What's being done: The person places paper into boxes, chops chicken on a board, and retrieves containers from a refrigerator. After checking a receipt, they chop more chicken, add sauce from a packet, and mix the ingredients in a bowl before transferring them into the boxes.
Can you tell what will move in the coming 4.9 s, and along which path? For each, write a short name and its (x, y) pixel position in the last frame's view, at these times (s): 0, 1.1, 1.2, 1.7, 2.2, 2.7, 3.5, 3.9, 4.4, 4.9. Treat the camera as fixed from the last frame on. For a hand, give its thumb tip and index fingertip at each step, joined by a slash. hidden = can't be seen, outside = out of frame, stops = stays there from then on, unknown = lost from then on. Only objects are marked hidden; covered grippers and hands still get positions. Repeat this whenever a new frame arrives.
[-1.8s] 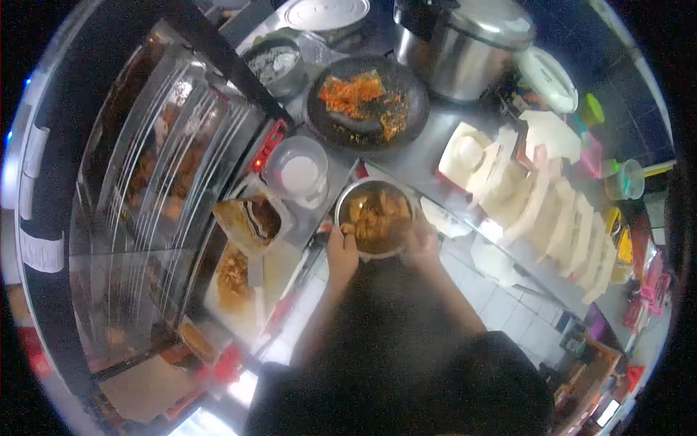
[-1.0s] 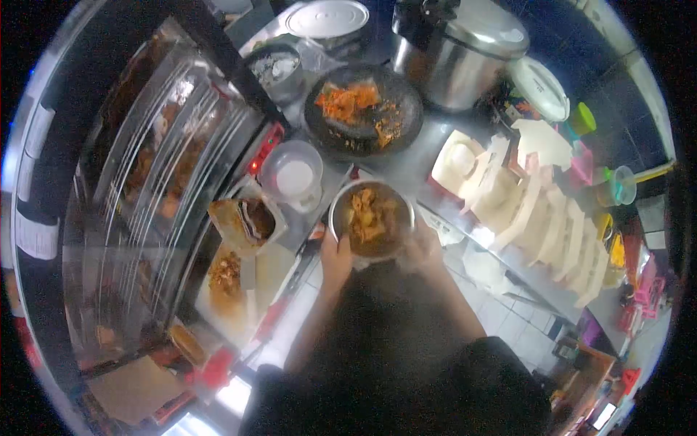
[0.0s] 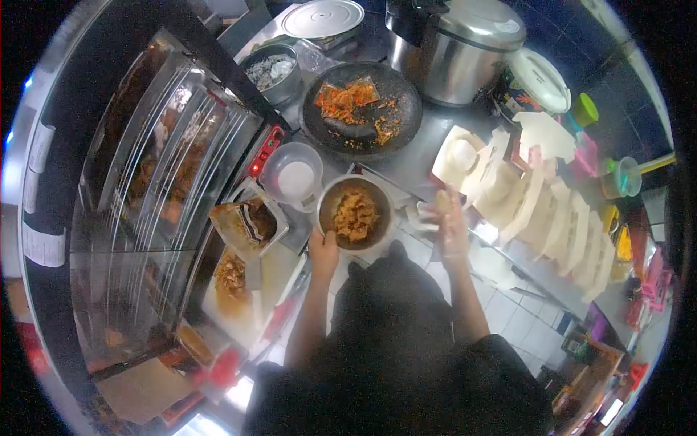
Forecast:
steel mixing bowl: (355, 214) (409, 222) (413, 224) (402, 223) (398, 218) (388, 217) (383, 219) (389, 226) (369, 211) (406, 230)
sauced chopped chicken pieces: (355, 214) (397, 219) (404, 219) (391, 225) (385, 215) (385, 217) (383, 222) (388, 223) (370, 214) (404, 228)
left hand: (330, 231)/(328, 220) (375, 225)/(376, 211) (380, 224)/(381, 209) (374, 222)/(373, 205) (367, 219)/(364, 201) (355, 216)/(355, 209) (358, 214)/(358, 200) (359, 219)/(362, 211) (346, 223)/(346, 217) (373, 226)/(377, 219)
right hand: (439, 212)/(448, 183) (405, 222)/(407, 214) (404, 233)/(405, 224) (401, 239)/(402, 223) (396, 230)/(394, 218) (435, 211)/(437, 195) (460, 223)/(463, 210) (458, 220)/(462, 209) (460, 241)/(477, 213) (544, 298)/(535, 253)

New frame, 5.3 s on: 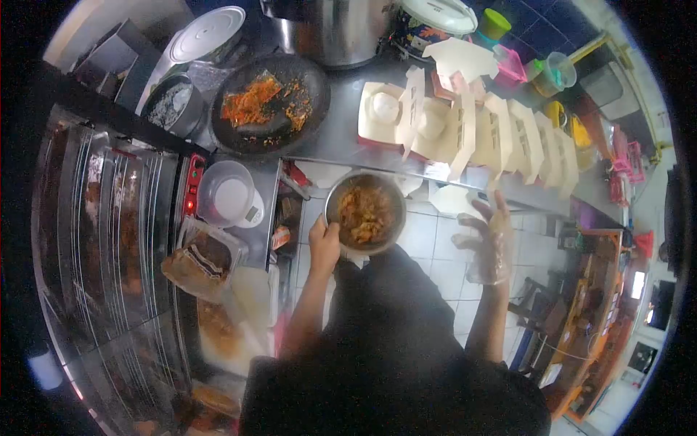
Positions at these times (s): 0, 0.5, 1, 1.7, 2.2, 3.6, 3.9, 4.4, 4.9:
steel mixing bowl: (365, 211) (373, 202) (409, 97) (465, 47) (469, 42) (481, 51) (486, 57) (487, 62) (496, 68)
sauced chopped chicken pieces: (363, 215) (372, 198) (407, 93) (460, 47) (467, 41) (479, 49) (482, 57) (489, 63) (491, 74)
takeaway box with pinkish paper lining: (457, 84) (457, 84) (457, 84) (457, 84) (460, 87) (484, 80) (493, 78) (491, 85) (493, 88)
left hand: (335, 223)/(337, 218) (347, 216)/(346, 207) (391, 116)/(384, 102) (453, 44)/(444, 34) (460, 41)/(451, 28) (471, 47)/(457, 32) (481, 57)/(471, 39) (482, 60)/(473, 44) (490, 66)/(487, 47)
right hand: (501, 224)/(496, 189) (484, 163)/(477, 136) (518, 106)/(510, 86) (475, 48)/(465, 40) (472, 97)/(468, 93) (489, 85)/(484, 85) (491, 67)/(485, 62) (501, 100)/(494, 95) (496, 78)/(490, 74)

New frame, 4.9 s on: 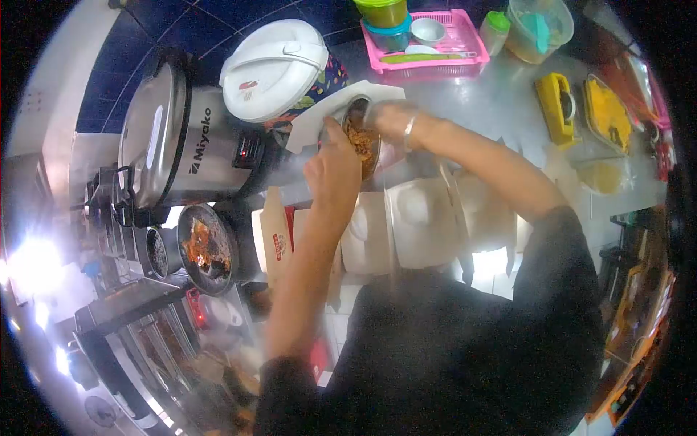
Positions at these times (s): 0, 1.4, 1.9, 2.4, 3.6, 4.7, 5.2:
steel mixing bowl: (357, 140) (386, 108) (400, 103) (406, 106) (421, 99) (417, 101) (366, 94)
sauced chopped chicken pieces: (362, 145) (391, 109) (403, 122) (387, 108) (403, 108) (411, 143) (401, 133)
takeaway box with pinkish paper lining: (386, 155) (411, 136) (419, 144) (419, 144) (419, 144) (419, 144) (410, 132)
left hand: (344, 145)/(324, 113) (363, 119)/(355, 83) (385, 122)/(379, 82) (379, 111)/(368, 79) (395, 112)/(393, 79) (394, 112)/(390, 80) (343, 113)/(329, 82)
right hand: (386, 131)/(378, 126) (428, 122)/(424, 112) (415, 122)/(412, 107) (412, 115)/(409, 107) (426, 136)/(425, 128) (434, 125)/(428, 118) (404, 97)/(391, 76)

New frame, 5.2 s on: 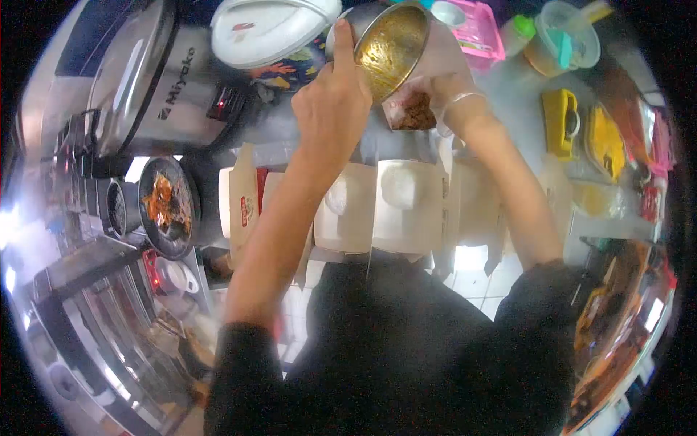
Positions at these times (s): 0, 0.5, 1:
steel mixing bowl: (383, 52) (254, 77) (178, 255)
takeaway box with pinkish paper lining: (415, 107) (399, 103) (400, 88)
left hand: (350, 68)/(345, 30) (220, 120)/(177, 78) (180, 295)/(173, 288)
right hand: (421, 67)/(411, 43) (384, 107)/(379, 103) (404, 86)/(405, 68)

